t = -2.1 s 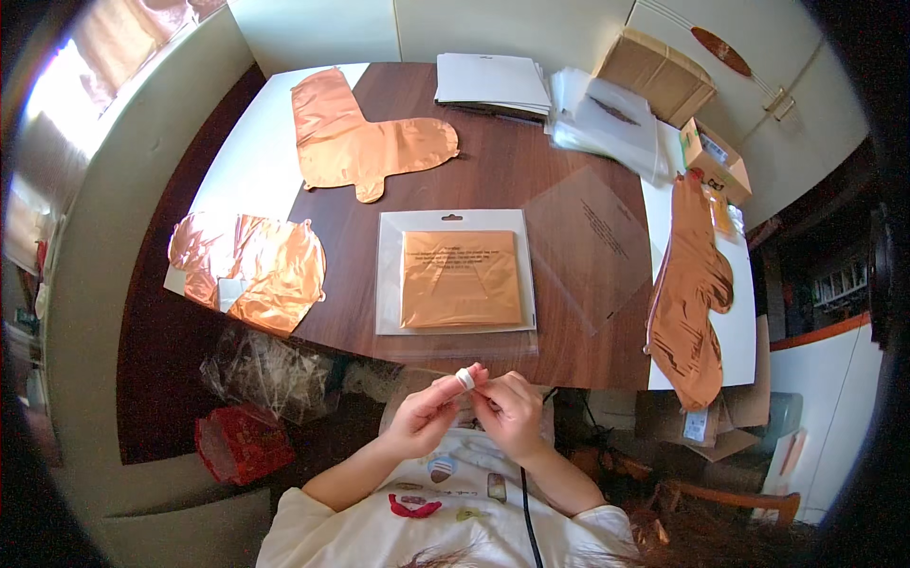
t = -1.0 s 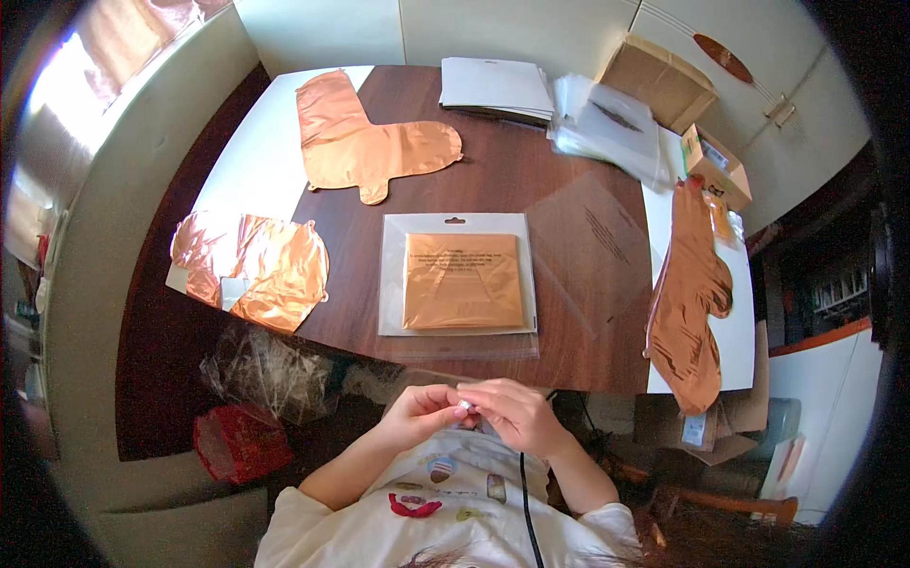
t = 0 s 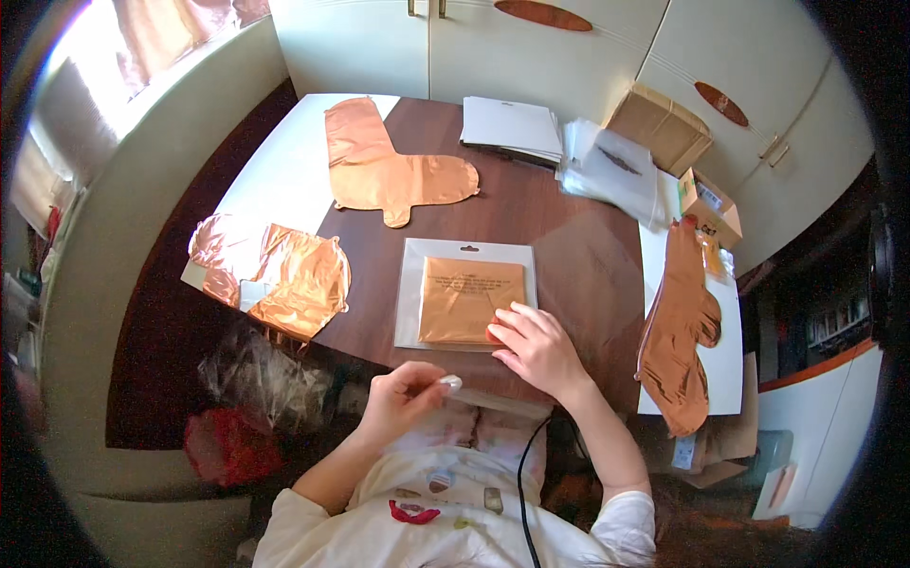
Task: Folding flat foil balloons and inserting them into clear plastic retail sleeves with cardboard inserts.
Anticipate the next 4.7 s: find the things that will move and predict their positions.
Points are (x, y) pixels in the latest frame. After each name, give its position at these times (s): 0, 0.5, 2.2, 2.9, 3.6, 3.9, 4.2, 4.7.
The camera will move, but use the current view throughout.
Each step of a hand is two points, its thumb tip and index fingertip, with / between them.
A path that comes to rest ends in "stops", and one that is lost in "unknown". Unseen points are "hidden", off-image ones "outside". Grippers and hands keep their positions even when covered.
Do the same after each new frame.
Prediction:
small white ribbon coil: (451, 383) (457, 357) hidden hidden hidden hidden hidden hidden
thin translucent plastic straw: hidden hidden hidden hidden (535, 177) (536, 222) (532, 350) (520, 369)
left hand: (445, 388)/(443, 381) (451, 373)/(451, 366) (461, 412)/(445, 380) (462, 356)/(458, 283) (467, 354)/(463, 286) (462, 362)/(470, 291) unknown
right hand: (496, 353)/(494, 332) (505, 340)/(498, 322) (500, 352)/(491, 337) (496, 376)/(483, 350) (545, 180)/(549, 176) (550, 228)/(556, 224) (543, 366)/(532, 362) (532, 390)/(523, 385)

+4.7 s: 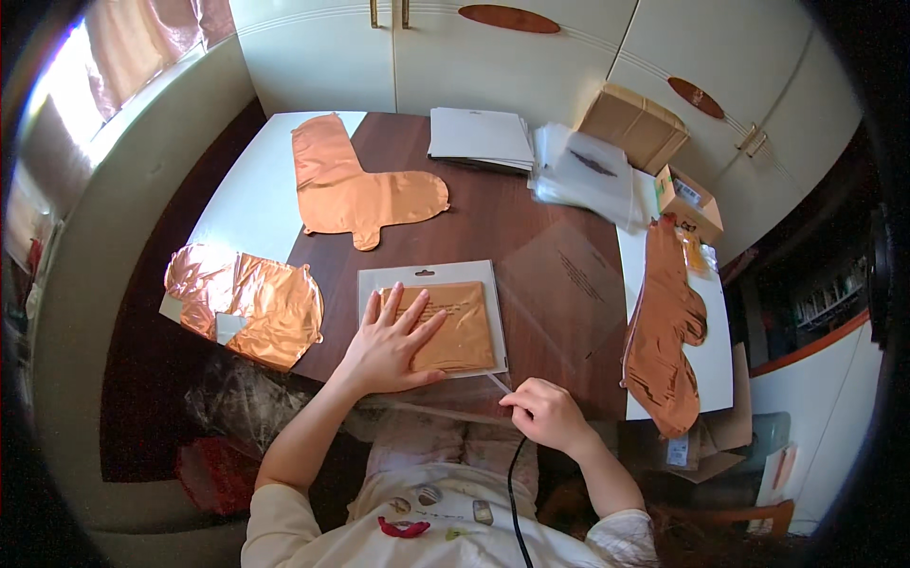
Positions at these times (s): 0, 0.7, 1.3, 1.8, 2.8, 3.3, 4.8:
clear sleeve with card and folded copper balloon: hidden hidden (433, 324) (433, 323) (453, 312) (453, 312) (454, 342)
right hand: (516, 407)/(506, 402) (505, 418)/(493, 410) (490, 386)/(497, 362) (491, 376)/(492, 356) (410, 402)/(405, 386) (407, 392)/(411, 387) (515, 414)/(521, 391)

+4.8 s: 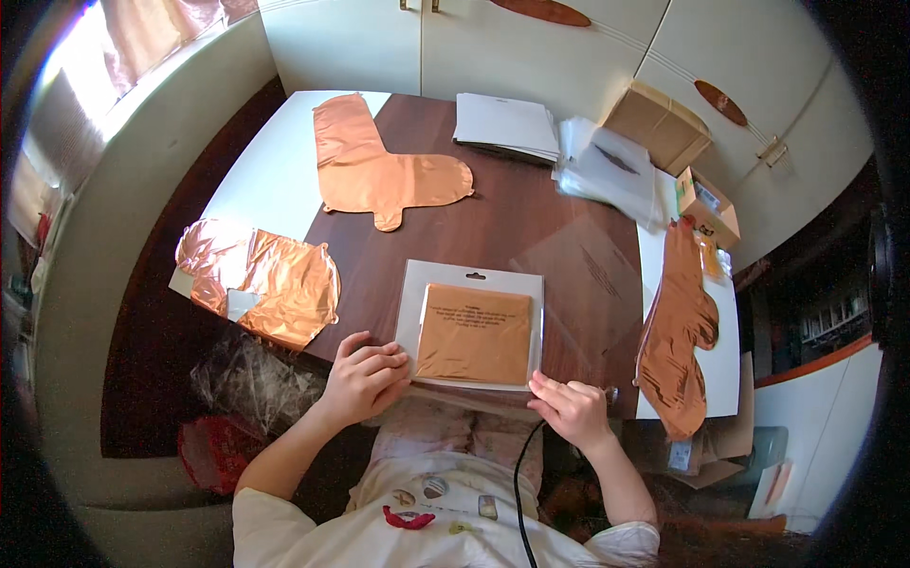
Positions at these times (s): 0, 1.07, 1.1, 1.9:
clear sleeve with card and folded copper balloon: (472, 329) (477, 332) (478, 335) (780, 388)
left hand: (403, 382)/(403, 371) (421, 397)/(428, 361) (410, 393)/(418, 362) (372, 372)/(372, 362)
right hand: (527, 406)/(535, 383) (511, 406)/(511, 384) (512, 407)/(509, 390) (772, 442)/(779, 435)

